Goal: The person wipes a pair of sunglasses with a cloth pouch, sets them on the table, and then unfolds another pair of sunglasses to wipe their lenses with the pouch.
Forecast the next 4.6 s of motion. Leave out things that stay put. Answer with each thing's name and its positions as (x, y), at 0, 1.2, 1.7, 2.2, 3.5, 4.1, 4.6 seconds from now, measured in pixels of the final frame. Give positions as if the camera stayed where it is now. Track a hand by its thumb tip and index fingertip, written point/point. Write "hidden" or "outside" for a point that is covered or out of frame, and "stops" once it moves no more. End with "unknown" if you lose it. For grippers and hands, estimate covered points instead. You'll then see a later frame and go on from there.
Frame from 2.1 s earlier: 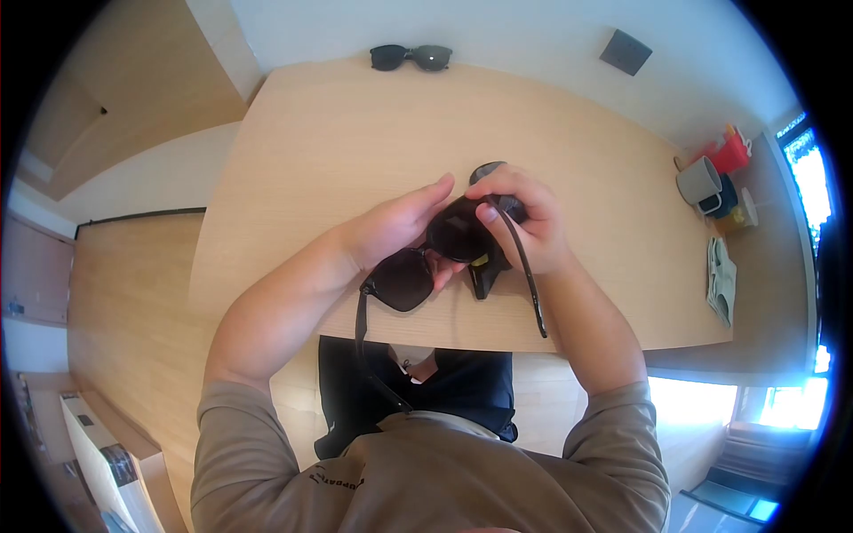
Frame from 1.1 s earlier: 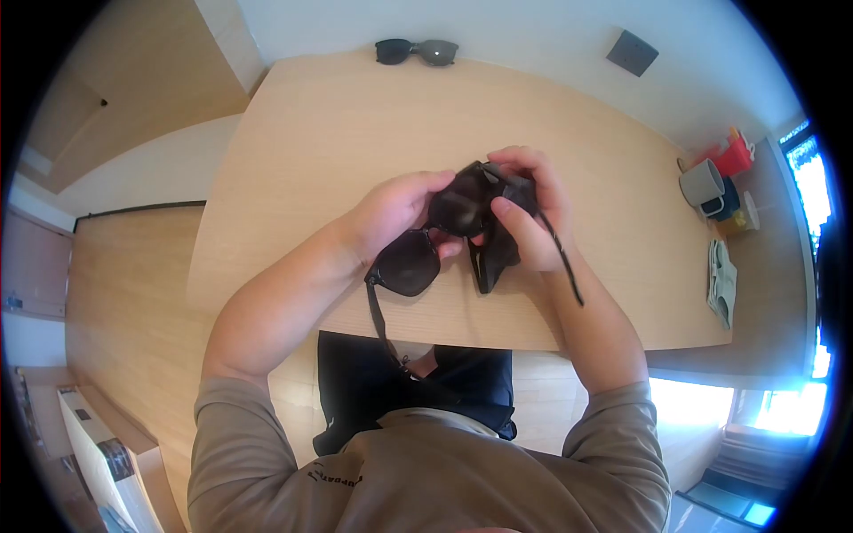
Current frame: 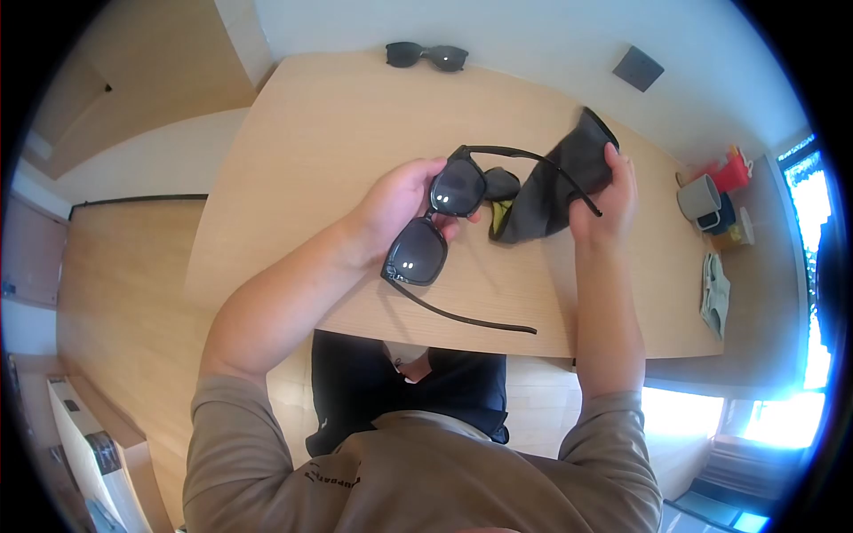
black sunglasses: (435, 216) (435, 221) (438, 221) (432, 239) (425, 236) (423, 231) (442, 255)
grey and yellow cloth pouch: (557, 187) (535, 195) (501, 190) (493, 190) (502, 190) (506, 193) (483, 205)
left hand: (441, 162)/(476, 187) (434, 154)/(466, 179) (451, 157)/(477, 196) (451, 146)/(473, 207) (449, 142)/(463, 202) (439, 133)/(459, 198) (476, 160)/(500, 196)
right hand: (601, 146)/(607, 159) (463, 212)/(463, 187) (512, 175)/(509, 158) (501, 196)/(497, 181) (535, 197)/(525, 186) (543, 185)/(532, 172) (482, 201)/(490, 186)

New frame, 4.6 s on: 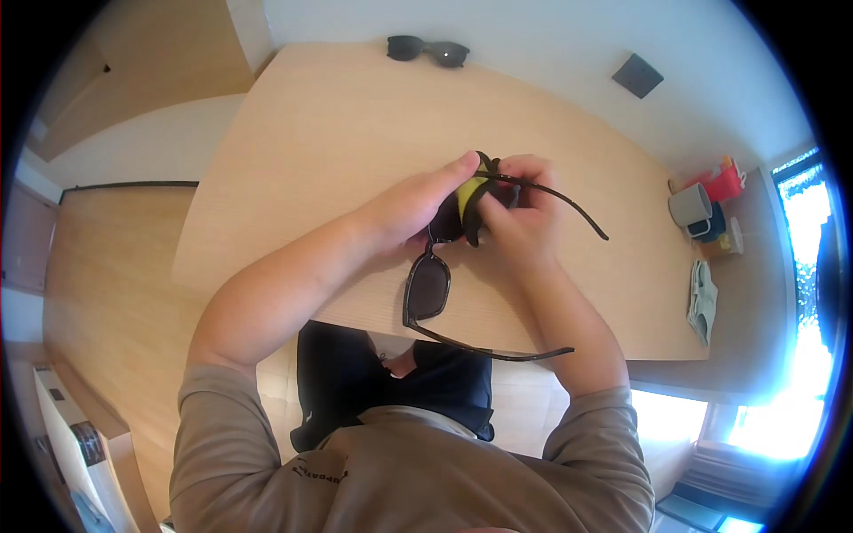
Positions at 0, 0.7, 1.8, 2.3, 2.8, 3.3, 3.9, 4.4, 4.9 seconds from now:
black sunglasses: (435, 248) (426, 257) (446, 233) (439, 227) (425, 212) (415, 205) (400, 193) (407, 194) (427, 213)
grey and yellow cloth pouch: (477, 200) (464, 213) (500, 198) (506, 203) (528, 209) (540, 213) (534, 222) (542, 229) (548, 224)
left hand: (474, 154)/(496, 192) (487, 184)/(484, 217) (480, 192)/(484, 214) (469, 186)/(472, 203) (451, 162)/(465, 190) (441, 147)/(460, 198) (434, 144)/(447, 203) (439, 138)/(456, 203) (450, 146)/(465, 213)
right hand: (476, 196)/(485, 181) (476, 205)/(470, 185) (512, 191)/(510, 176) (518, 196)/(519, 179) (543, 198)/(549, 181) (562, 195)/(573, 180) (570, 210)/(593, 212) (562, 211)/(592, 223) (564, 220)/(599, 216)

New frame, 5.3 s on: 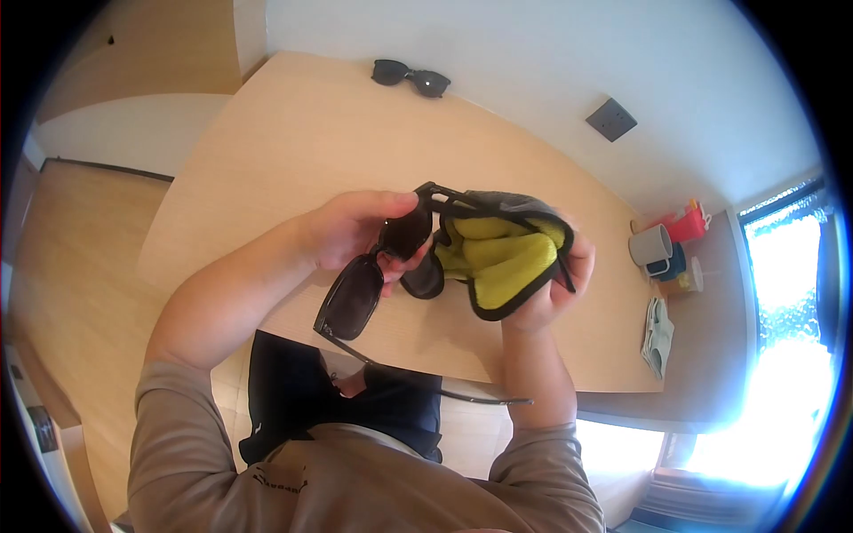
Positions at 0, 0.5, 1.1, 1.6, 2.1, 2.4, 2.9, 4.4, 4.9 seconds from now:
black sunglasses: (380, 253) (380, 248) (376, 218) (384, 222) (384, 224) (390, 234) (403, 277) (398, 298) (389, 304)
grey and yellow cloth pouch: (501, 249) (484, 239) (495, 225) (503, 227) (501, 240) (501, 251) (488, 258) (411, 278) (404, 271)
left hand: (411, 194)/(419, 255) (412, 187)/(417, 250) (403, 159)/(412, 220) (395, 163)/(422, 211) (394, 171)/(421, 200) (403, 185)/(423, 206) (419, 216)/(431, 193) (431, 231)/(427, 222) (410, 211)/(406, 202)
right hand: (531, 248)/(550, 232) (512, 233)/(523, 219) (537, 221)/(539, 196) (542, 226)/(551, 199) (513, 236)/(537, 213) (513, 239)/(536, 223) (501, 243)/(516, 233) (406, 243)/(406, 223) (414, 247)/(411, 219)

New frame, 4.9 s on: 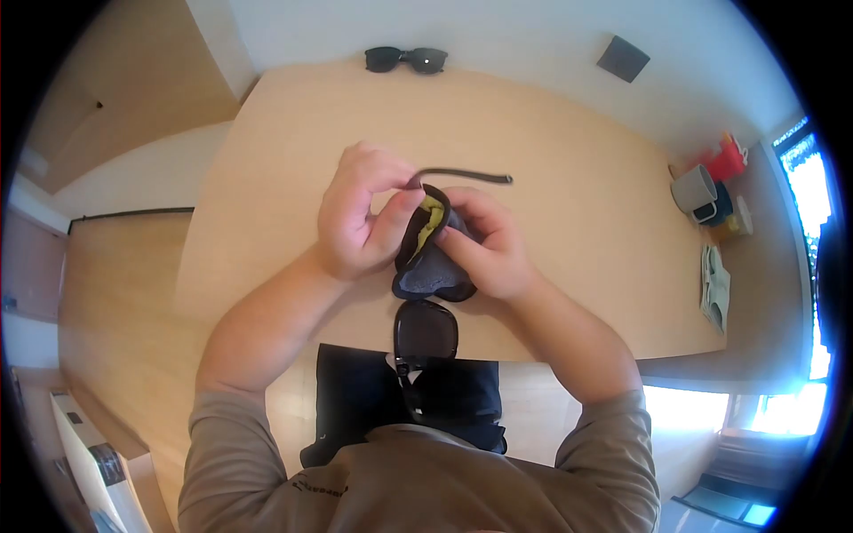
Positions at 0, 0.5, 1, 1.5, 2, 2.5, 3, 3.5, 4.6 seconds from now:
black sunglasses: (416, 293) (426, 293) (417, 270) (434, 273) (415, 278) (431, 303) (429, 305) (412, 264) (411, 291)
grey and yellow cloth pouch: (429, 256) (438, 255) (453, 227) (447, 237) (442, 235) (454, 269) (455, 269) (455, 255) (471, 224)
left hand: (419, 192)/(411, 183) (426, 203)/(420, 192) (401, 177)/(390, 170) (422, 195)/(414, 188) (419, 184)/(411, 173) (452, 222)/(453, 207) (455, 246)/(449, 228) (386, 170)/(377, 160) (398, 171)/(395, 175)
right hand: (436, 229)/(427, 200) (435, 225)/(440, 210) (470, 200)/(461, 176) (446, 191)/(442, 181) (448, 194)/(446, 187) (432, 206)/(417, 212) (437, 213)/(425, 215) (435, 219)/(419, 227) (449, 218)/(452, 215)

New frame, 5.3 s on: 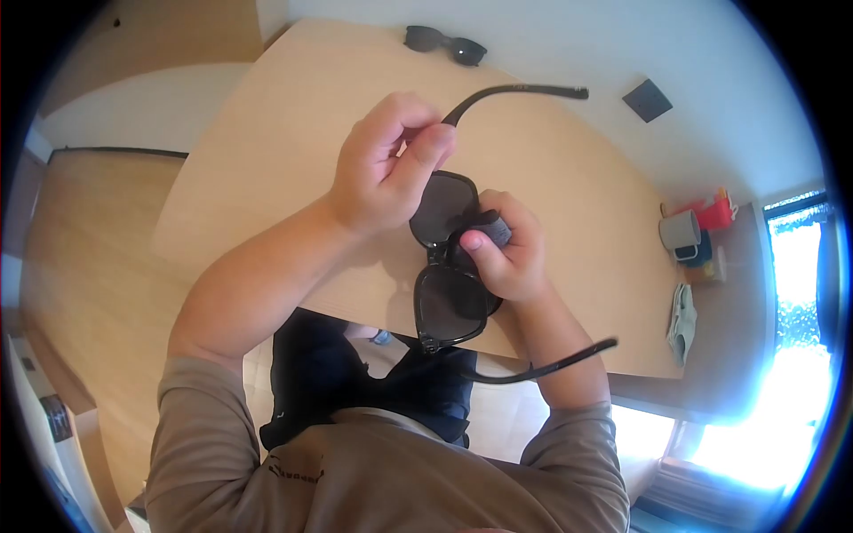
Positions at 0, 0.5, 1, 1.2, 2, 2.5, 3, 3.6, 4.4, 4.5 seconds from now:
black sunglasses: (440, 256) (439, 277) (433, 275) (428, 280) (423, 273) (411, 252) (433, 239) (478, 205) stops
grey and yellow cloth pouch: (485, 232) (470, 233) (462, 240) (464, 242) (455, 237) (453, 245) (479, 237) (517, 206) (506, 210) (505, 212)
left hand: (447, 135)/(438, 136) (480, 188)/(477, 179) (482, 189)/(481, 183) (482, 194)/(481, 190) (485, 194)/(484, 189) (497, 218)/(473, 141) (498, 201)/(486, 178) (466, 133)/(465, 238) (470, 145)/(474, 239) (472, 149)/(471, 239)
right hand: (453, 237)/(471, 224) (437, 241)/(458, 224) (446, 221)/(449, 208) (438, 252)/(445, 213) (427, 237)/(438, 207) (454, 212)/(469, 231) (479, 210)/(500, 219) (503, 185)/(516, 192) (506, 174)/(509, 179) (499, 178)/(501, 182)

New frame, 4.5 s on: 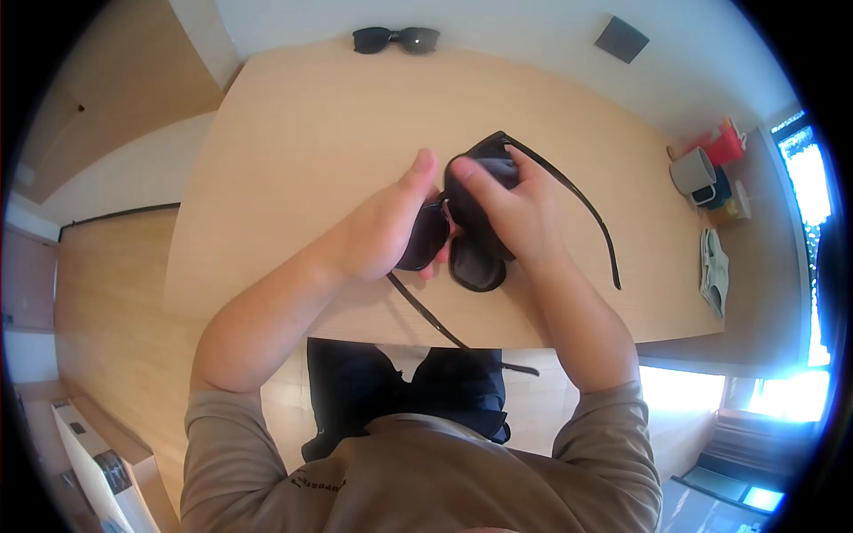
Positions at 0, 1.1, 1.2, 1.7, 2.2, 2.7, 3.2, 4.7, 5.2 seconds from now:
black sunglasses: (446, 200) (448, 194) (445, 194) (441, 192) (443, 193) (439, 181) (437, 181) (444, 182) (454, 183)
grey and yellow cloth pouch: (480, 196) (480, 196) (477, 196) (484, 197) (485, 198) (483, 195) (482, 209) (471, 227) (483, 225)
left hand: (417, 142)/(449, 233) (419, 153)/(452, 221) (425, 172)/(450, 224) (423, 182)/(445, 224) (426, 182)/(444, 221) (419, 176)/(441, 216) (417, 171)/(444, 210) (403, 138)/(446, 192) (401, 141)/(421, 161)
right hand: (460, 162)/(471, 165) (462, 162)/(474, 163) (465, 156)/(473, 161) (463, 164)/(466, 163) (459, 175)/(467, 164) (465, 158)/(464, 160) (457, 180)/(456, 169) (446, 178)/(441, 173) (460, 187)/(454, 171)

